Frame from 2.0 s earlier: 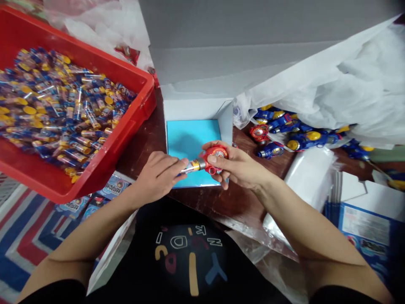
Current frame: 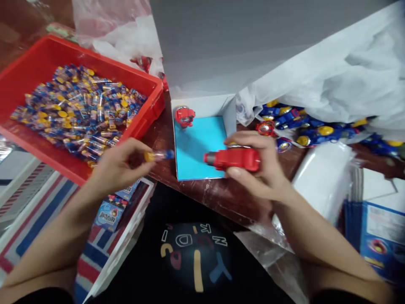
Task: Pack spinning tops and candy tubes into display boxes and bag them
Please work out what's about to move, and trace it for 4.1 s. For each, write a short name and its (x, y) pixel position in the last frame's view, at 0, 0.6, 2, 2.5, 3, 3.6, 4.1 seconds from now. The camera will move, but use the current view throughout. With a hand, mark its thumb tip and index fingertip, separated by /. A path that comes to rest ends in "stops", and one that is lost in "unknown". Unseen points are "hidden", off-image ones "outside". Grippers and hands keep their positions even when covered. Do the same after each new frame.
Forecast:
display box with blue insert: (201, 144) (201, 144) (208, 152) (205, 149) (205, 149) (205, 149) (206, 156)
red spinning top: (235, 160) (212, 173) (186, 137) stops
red spinning top: (266, 128) (266, 128) (266, 128) (260, 129) (250, 147) (228, 184) (251, 150)
candy tube: (158, 155) (178, 177) hidden hidden hidden hidden hidden
candy tube: hidden hidden hidden hidden (105, 134) (192, 184) (211, 147)
left hand: (149, 163)/(145, 153) (190, 179)/(190, 176) (190, 154)/(174, 136) (97, 129)/(95, 123) (130, 141)/(126, 131) (200, 189)/(201, 185) (184, 151)/(179, 135)
right hand: (225, 172)/(232, 144) (204, 186)/(205, 166) (188, 143)/(178, 134) (245, 128)/(251, 122) (245, 168)/(244, 150) (215, 198)/(217, 178) (236, 160)/(239, 141)

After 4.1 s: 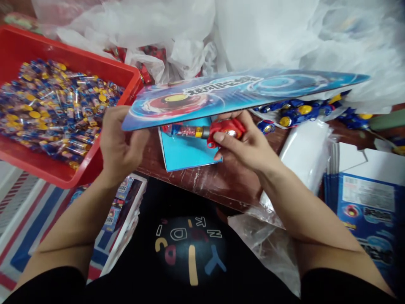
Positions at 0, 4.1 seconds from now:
display box with blue insert: (189, 144) (174, 127)
red spinning top: (226, 131) (151, 138)
right hand: (210, 141)/(215, 123) (213, 94)/(217, 73)

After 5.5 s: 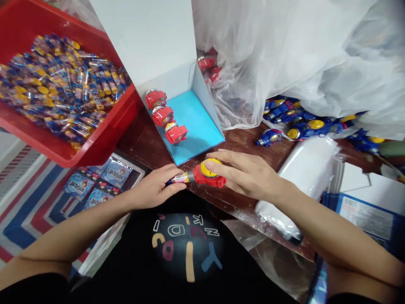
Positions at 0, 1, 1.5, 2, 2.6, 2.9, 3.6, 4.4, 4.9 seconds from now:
red spinning top: (209, 173) (163, 151) stops
red spinning top: hidden hidden hidden (230, 85) (202, 133) (212, 143) (213, 153) (209, 150) (209, 150)
candy tube: hidden hidden hidden hidden (165, 132) (187, 149) hidden hidden hidden
left hand: (183, 182)/(182, 181) (151, 166)/(137, 132) (118, 101)/(120, 96) (112, 72)/(111, 82) (174, 138)/(176, 131) (171, 152)/(187, 148) (170, 149)/(183, 139) unknown
right hand: (222, 174)/(205, 165) (176, 140)/(170, 120) unknown

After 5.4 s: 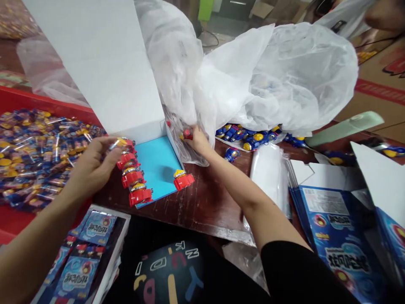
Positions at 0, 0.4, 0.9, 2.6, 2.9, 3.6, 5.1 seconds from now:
red spinning top: (187, 135) (188, 154) (192, 171) (173, 163) stops
blue spinning top: hidden hidden hidden hidden (223, 151) (178, 174) (171, 121)
candy tube: (116, 145) (151, 169) (168, 176) hidden hidden hidden hidden
candy tube: hidden hidden hidden hidden hidden (135, 185) (139, 138)
left hand: (120, 150)/(121, 141) (158, 173)/(160, 167) (162, 180)/(169, 168) (60, 187)/(73, 182) (58, 180)/(62, 179) (140, 191)/(150, 183) (136, 143)/(143, 141)
right hand: (185, 138)/(189, 126) (186, 161)/(183, 145) (182, 170)/(184, 171) unknown

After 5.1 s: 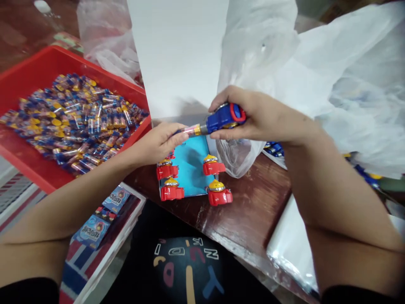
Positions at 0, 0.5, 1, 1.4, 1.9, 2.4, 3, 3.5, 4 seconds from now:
blue spinning top: (225, 117) (223, 122) (227, 149) (226, 144) (225, 134) (220, 125) (183, 130) stops
blue spinning top: hidden hidden hidden hidden hidden hidden hidden (281, 143) (290, 153)
candy tube: (189, 131) (185, 130) (190, 156) (186, 150) (183, 137) (190, 133) hidden hidden hidden
left hand: (188, 137)/(189, 134) (188, 135)/(182, 122) (186, 160)/(190, 150) (189, 156)/(193, 147) (181, 141)/(183, 129) (176, 140)/(171, 106) (149, 116)/(148, 116) unknown
right hand: (213, 139)/(213, 110) (205, 123)/(207, 119) (205, 164)/(212, 145) (208, 153)/(212, 137) (213, 127)/(211, 123) (202, 135)/(206, 122) (185, 139)/(175, 127) (296, 142)/(290, 133) (282, 162)/(295, 147)

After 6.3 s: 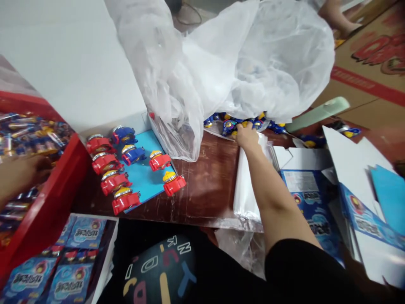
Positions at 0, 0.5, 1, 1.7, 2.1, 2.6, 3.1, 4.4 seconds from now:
blue spinning top: (240, 129) (194, 167) (155, 179) (151, 159) (155, 160) (132, 179) (140, 170) (140, 170)
candy tube: hidden (131, 190) (128, 191) (108, 182) (129, 179) hidden hidden hidden
right hand: (227, 133)/(236, 129) (197, 180)/(195, 164) (143, 204)/(137, 172) (142, 173)/(141, 147) (147, 178)/(139, 150) (135, 183)/(130, 179) (158, 169)/(149, 155) (203, 134)/(220, 130)

